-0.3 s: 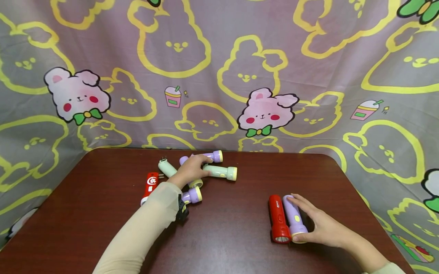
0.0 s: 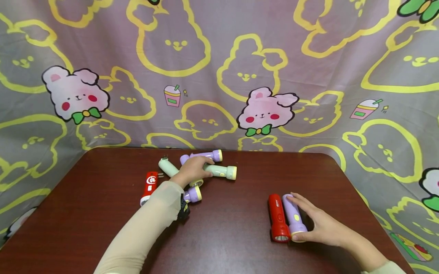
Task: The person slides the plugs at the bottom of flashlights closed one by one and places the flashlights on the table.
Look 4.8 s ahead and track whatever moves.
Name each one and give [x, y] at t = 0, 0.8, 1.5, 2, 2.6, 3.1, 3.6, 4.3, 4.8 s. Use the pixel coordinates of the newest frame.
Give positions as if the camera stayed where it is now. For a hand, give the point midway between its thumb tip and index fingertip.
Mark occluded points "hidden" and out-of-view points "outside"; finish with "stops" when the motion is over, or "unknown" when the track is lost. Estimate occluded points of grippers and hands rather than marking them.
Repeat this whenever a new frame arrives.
mint green flashlight: [221, 171] [221, 170] [221, 170] [223, 174] [226, 186] [228, 193] [234, 200] [240, 208] [243, 211]
left hand: [213, 169] [213, 170] [212, 168] [215, 171] [217, 182] [219, 189] [224, 195] [231, 201] [235, 204]
right hand: [288, 218] [279, 222] [279, 221] [279, 221] [279, 221] [280, 221] [272, 209] [247, 203] [241, 207]

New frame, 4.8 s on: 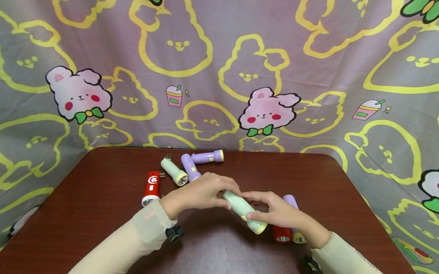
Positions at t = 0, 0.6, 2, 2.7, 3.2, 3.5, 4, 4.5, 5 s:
mint green flashlight: [244, 211] [244, 208] [241, 195] [240, 197] [241, 197] [240, 197] stops
left hand: [236, 204] [237, 195] [239, 179] [239, 181] [239, 182] [238, 182] [237, 182] [235, 182] [232, 182]
right hand: [242, 207] [239, 205] [239, 192] stops

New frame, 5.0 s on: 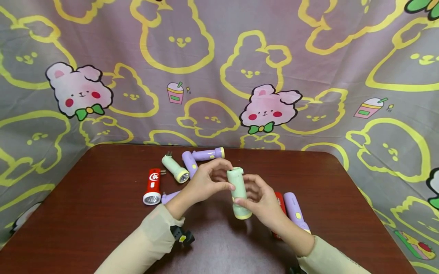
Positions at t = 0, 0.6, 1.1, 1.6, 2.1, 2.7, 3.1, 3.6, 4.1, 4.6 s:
mint green flashlight: [239, 193] [240, 191] [235, 189] [225, 189] [222, 189] [229, 196] [237, 200] [246, 207] [254, 210] [260, 213]
left hand: [234, 180] [236, 178] [231, 177] [222, 175] [220, 176] [229, 181] [238, 184] [248, 190] [256, 193] [262, 196]
right hand: [237, 190] [238, 189] [249, 189] [269, 198] [273, 208] [276, 212] [275, 212] unknown

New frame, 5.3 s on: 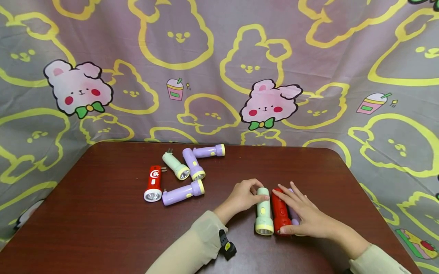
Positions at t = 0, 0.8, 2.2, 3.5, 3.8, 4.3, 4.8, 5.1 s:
left hand: [266, 194] [267, 192] [260, 192] [190, 179] [171, 182] [166, 193] [167, 197] [168, 199]

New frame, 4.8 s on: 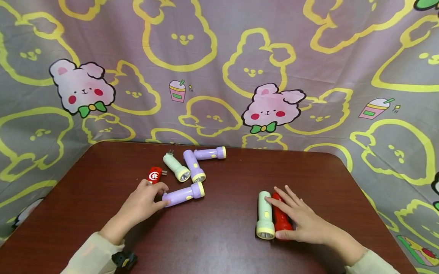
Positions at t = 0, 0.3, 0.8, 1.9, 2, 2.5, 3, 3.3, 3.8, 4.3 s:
purple flashlight: [184, 195] [184, 195] [187, 193] [197, 188] [198, 189] [202, 193] [211, 196] [218, 198] [227, 202] [233, 204]
left hand: [168, 198] [168, 200] [170, 196] [185, 186] [186, 186] [189, 188] [198, 190] [203, 192] [214, 194] [221, 196]

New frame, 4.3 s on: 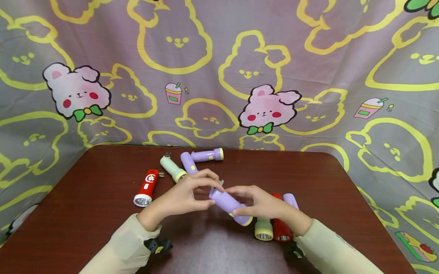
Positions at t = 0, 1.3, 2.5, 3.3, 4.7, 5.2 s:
purple flashlight: [230, 206] [236, 188] [238, 189] [238, 190] [238, 187] [238, 185]
left hand: [218, 198] [231, 171] [238, 175] [238, 176] [237, 174] [236, 173]
right hand: [226, 204] [232, 186] [234, 186] [235, 187] [235, 184] [235, 182]

